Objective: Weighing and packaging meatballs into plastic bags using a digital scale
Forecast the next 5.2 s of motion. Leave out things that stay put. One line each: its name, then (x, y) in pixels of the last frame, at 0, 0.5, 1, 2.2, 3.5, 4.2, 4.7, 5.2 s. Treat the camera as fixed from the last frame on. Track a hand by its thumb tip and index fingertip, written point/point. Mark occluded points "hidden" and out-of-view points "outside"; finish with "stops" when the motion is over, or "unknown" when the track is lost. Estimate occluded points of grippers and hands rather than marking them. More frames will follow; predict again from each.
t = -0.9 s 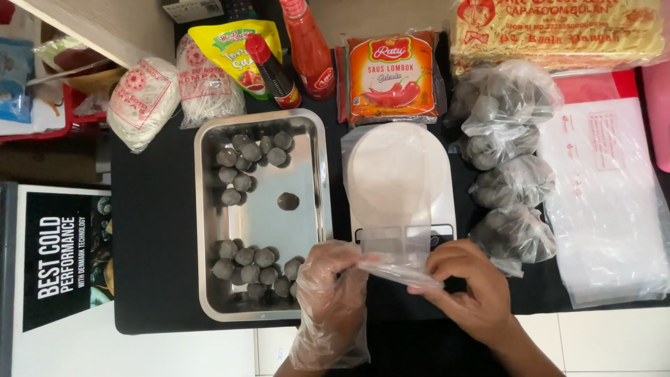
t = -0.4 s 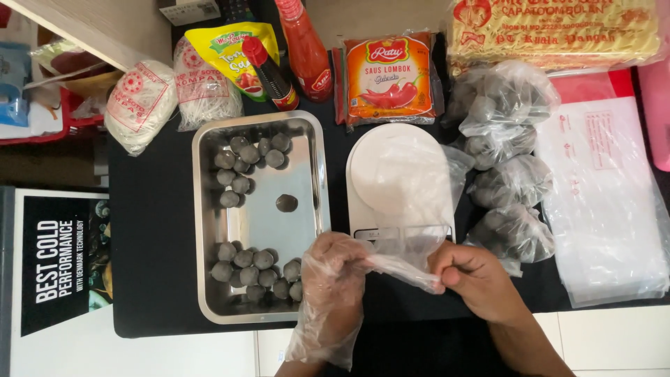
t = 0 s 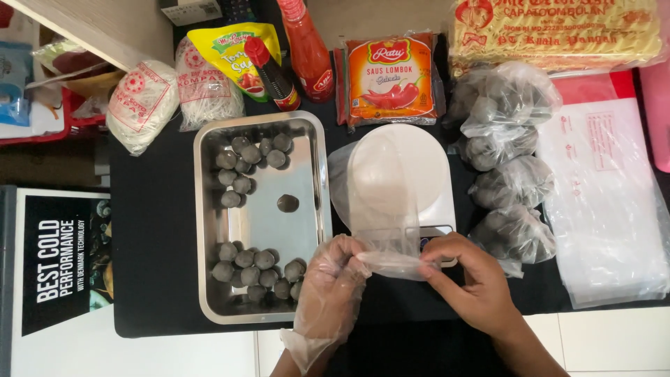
empty clear plastic bag: (379, 207) (390, 213) (409, 211) (498, 177) (385, 232) (386, 230) (392, 233) (390, 234)
left hand: (363, 255)/(362, 265) (382, 267)/(370, 262) (383, 272)/(394, 268) (347, 268)/(347, 278) (380, 284)/(383, 287) (386, 272)/(387, 273) (372, 274)/(380, 289) (379, 260)/(364, 261)
right hand: (423, 268)/(424, 257) (454, 250)/(446, 249) (450, 262)/(467, 270) (532, 246)/(551, 268) (464, 259)/(458, 269) (447, 272)/(449, 268) (447, 290)/(445, 265) (415, 298)/(440, 289)

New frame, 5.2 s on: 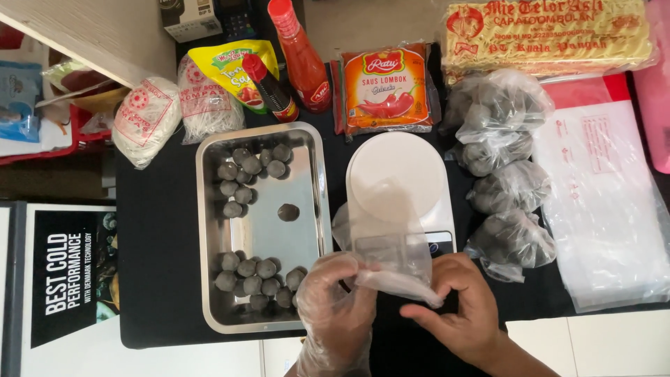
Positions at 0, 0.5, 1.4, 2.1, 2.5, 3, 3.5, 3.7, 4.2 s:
empty clear plastic bag: (387, 243) (403, 220) (444, 193) (399, 205) (395, 192) (411, 235) (400, 233) (402, 227) (418, 235)
left hand: (377, 268)/(361, 270) (379, 265)/(378, 262) (315, 269)/(318, 263) (369, 251)/(372, 249) (352, 249)/(355, 250) (386, 268)/(386, 277) (378, 254)/(372, 265) (376, 258)/(379, 257) (386, 256)/(375, 281)
right hand: (414, 306)/(439, 297) (436, 278)/(445, 300) (483, 252)/(475, 256) (432, 268)/(454, 272) (443, 266)/(455, 250) (471, 246)/(464, 262) (436, 274)/(450, 276) (445, 266)/(459, 259) (438, 268)/(458, 287)

